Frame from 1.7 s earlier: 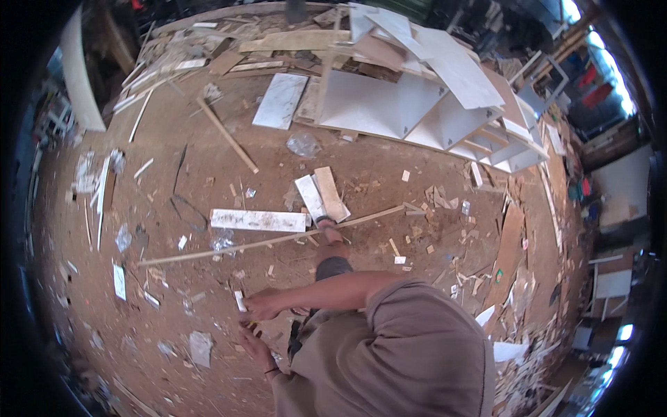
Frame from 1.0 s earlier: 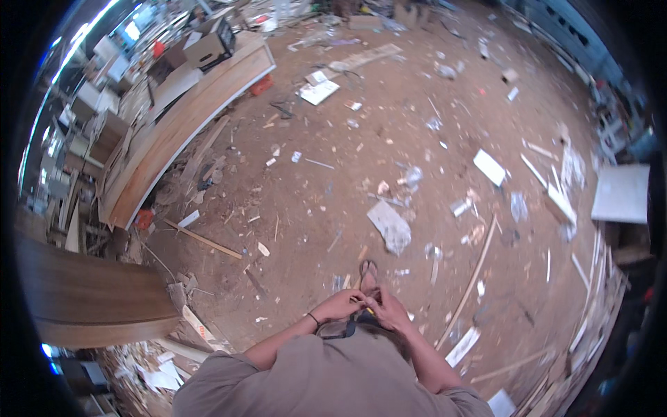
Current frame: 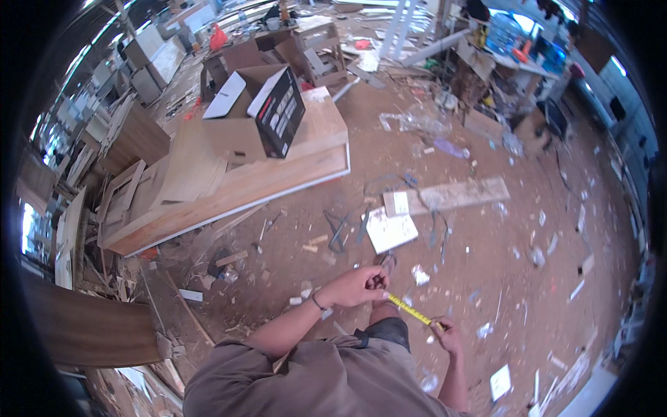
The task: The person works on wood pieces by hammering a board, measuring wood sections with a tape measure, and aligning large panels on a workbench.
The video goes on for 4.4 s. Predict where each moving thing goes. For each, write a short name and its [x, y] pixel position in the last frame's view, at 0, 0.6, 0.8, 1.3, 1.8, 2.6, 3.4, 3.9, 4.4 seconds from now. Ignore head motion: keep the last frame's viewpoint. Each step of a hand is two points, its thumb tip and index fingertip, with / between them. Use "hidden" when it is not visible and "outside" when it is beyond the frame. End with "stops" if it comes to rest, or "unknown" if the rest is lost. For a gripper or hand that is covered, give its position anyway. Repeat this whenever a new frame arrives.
yellow tape measure: [436, 325] [403, 112] [405, 87] [380, 35] [369, 12] outside [309, 5] [299, 7] [299, 4]
left hand: [385, 298]/[382, 290] [389, 108]/[387, 113] [405, 83]/[401, 88] [381, 33]/[377, 36] [365, 7]/[365, 10] outside outside [288, 11]/[286, 12] [288, 9]/[285, 12]
right hand: [431, 324]/[431, 323] [397, 110]/[398, 113] [402, 80]/[402, 86] [377, 33]/[375, 37] [370, 15]/[370, 18] outside/[350, 0] [305, 3]/[306, 5] [295, 6]/[294, 8] [295, 4]/[297, 5]

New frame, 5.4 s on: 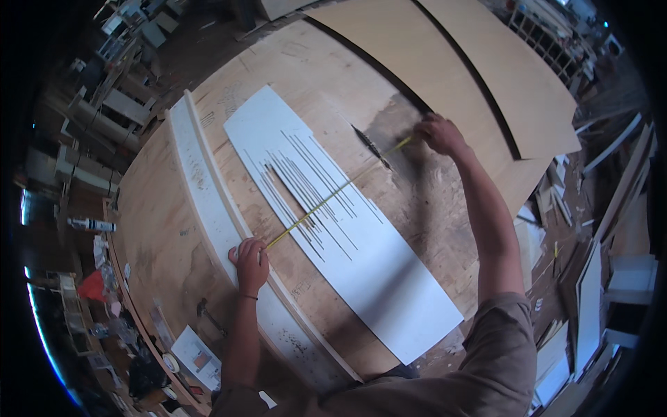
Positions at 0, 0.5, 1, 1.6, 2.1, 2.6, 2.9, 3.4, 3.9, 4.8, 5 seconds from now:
yellow tape measure: [419, 133] [406, 129] [408, 127] [409, 126] [410, 126] [417, 144] [467, 196] [340, 345] [238, 375] [217, 363] [217, 363]
claw hammer: [210, 318] [210, 318] [210, 318] [210, 318] [210, 318] [210, 318] [210, 318] [210, 318] [218, 325] [261, 272] [265, 251]
long white board with wooden rails: [227, 238] [223, 241] [226, 240] [230, 238] [232, 236] [233, 251] [231, 249] [231, 249] [231, 249] [240, 262] [242, 260]
left hand: [266, 253]/[263, 245] [228, 282]/[209, 276] [226, 282]/[211, 275] [242, 304]/[222, 287] [242, 304]/[231, 289] [246, 305]/[226, 291] [220, 332]/[203, 334] [262, 348]/[255, 328] [242, 368]/[231, 367] [252, 284]/[240, 276] [253, 284]/[243, 277]
right hand: [420, 136]/[416, 132] [407, 132]/[402, 126] [409, 130]/[406, 124] [411, 130]/[407, 124] [412, 131]/[407, 125] [423, 140]/[420, 124] [468, 189]/[465, 166] [348, 314]/[340, 302] [236, 345]/[231, 321] [293, 275]/[276, 259] [295, 273]/[279, 257]

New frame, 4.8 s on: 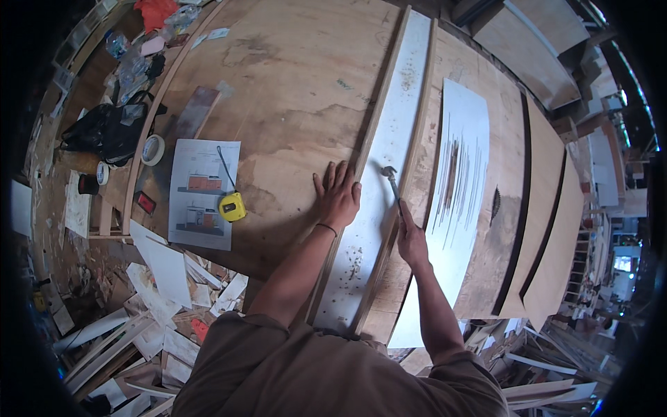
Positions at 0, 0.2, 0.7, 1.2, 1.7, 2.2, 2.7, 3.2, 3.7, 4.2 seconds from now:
claw hammer: [396, 194] [429, 190] [420, 153] [451, 90] [431, 99] [422, 87] [434, 89] [425, 99] [426, 104] [382, 296]
long white board with wooden rails: [384, 167] [386, 167] [385, 159] [388, 153] [388, 151] [389, 149] [388, 149] [388, 149] [390, 150] [380, 187]
left hand: [358, 186]/[348, 168] [357, 186]/[347, 171] [359, 191]/[348, 173] [357, 193]/[346, 175] [357, 195]/[346, 176] [357, 195]/[346, 177] [357, 195]/[345, 178] [358, 195]/[348, 177] [359, 194]/[349, 175] [325, 298]/[314, 273]
right hand: [409, 220]/[414, 198] [416, 222]/[423, 202] [423, 183]/[424, 163] [439, 123]/[447, 103] [436, 130]/[439, 110] [435, 116]/[437, 93] [435, 118]/[438, 100] [433, 124]/[434, 107] [430, 129]/[431, 112] [385, 321]/[392, 303]

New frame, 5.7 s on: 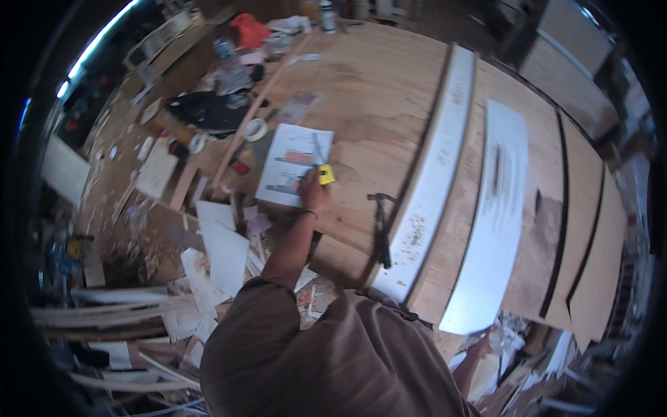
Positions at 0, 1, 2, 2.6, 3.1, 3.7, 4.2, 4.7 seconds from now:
white panel with saw slits: [496, 219] [471, 215] [475, 197] stops
tan wood veneer sheet: [598, 261] [598, 261] [598, 261] [601, 277] [584, 333] [541, 338] [526, 325] [524, 320]
left hand: [327, 184]/[317, 167] [486, 308]/[490, 295] [540, 293]/[538, 274] [539, 317]/[543, 301] [543, 376]/[542, 374] [462, 378]/[461, 371] [417, 317]/[403, 312] [468, 254]/[464, 238]
right hand: [491, 324]/[486, 328] [483, 348]/[482, 342] [562, 330]/[559, 325] [584, 339]/[580, 342] [547, 387]/[552, 384] [558, 376]/[550, 363] [532, 371]/[528, 365] [530, 380]/[516, 377]

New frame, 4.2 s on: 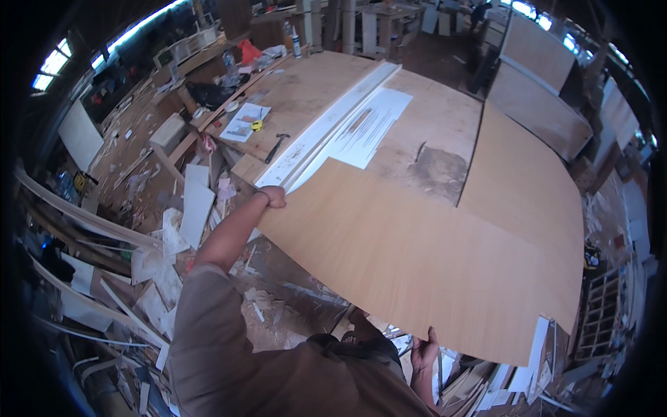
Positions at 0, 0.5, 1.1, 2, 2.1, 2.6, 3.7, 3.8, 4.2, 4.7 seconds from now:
tan wood veneer sheet: [412, 261] [410, 248] [389, 234] [378, 204] [380, 201] [392, 194] [396, 176] [398, 182] [400, 178] [407, 165]
left hand: [283, 208]/[275, 205] [339, 178]/[337, 167] [369, 164]/[366, 153] [357, 166]/[352, 152] [356, 166]/[352, 151] [360, 160]/[356, 147] unknown
right hand: [434, 329]/[429, 322] [446, 357]/[428, 352] [435, 349]/[427, 349] [430, 306]/[431, 305] [427, 302]/[431, 299] [439, 281]/[447, 280] [440, 268]/[447, 266] [440, 268]/[446, 268] [440, 265]/[446, 265] [443, 246]/[449, 247]

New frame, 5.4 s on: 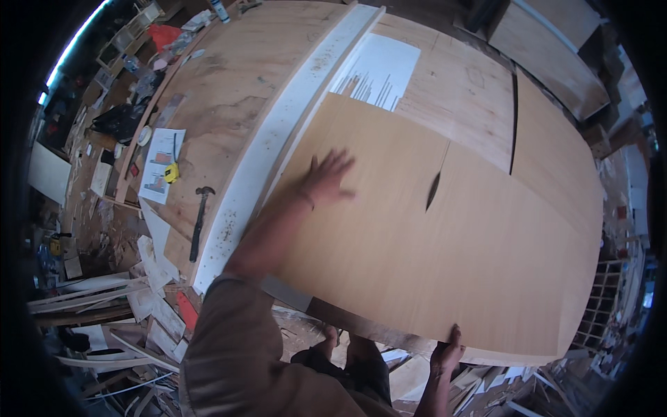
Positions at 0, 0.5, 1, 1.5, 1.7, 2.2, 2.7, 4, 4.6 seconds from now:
tan wood veneer sheet: [422, 229] [433, 228] [454, 191] [456, 185] [457, 185] [468, 172] [476, 157] [537, 265] [524, 280]
smaller tan veneer piece: hidden hidden hidden hidden hidden hidden [388, 112] [268, 54] [186, 160]
left hand: [352, 195]/[352, 160] [309, 294]/[332, 253] [332, 248]/[349, 205] [339, 236]/[354, 192] [339, 236]/[353, 192] [345, 215]/[360, 172] [356, 192]/[369, 150] [177, 128]/[192, 95] [162, 216]/[154, 209]
right hand: [458, 329]/[461, 321] [459, 320]/[460, 314] [467, 274]/[463, 269] [472, 279]/[469, 278] [471, 280]/[468, 280] [475, 258]/[474, 262] [480, 235]/[480, 240] [501, 331]/[501, 330] [488, 341]/[485, 337]

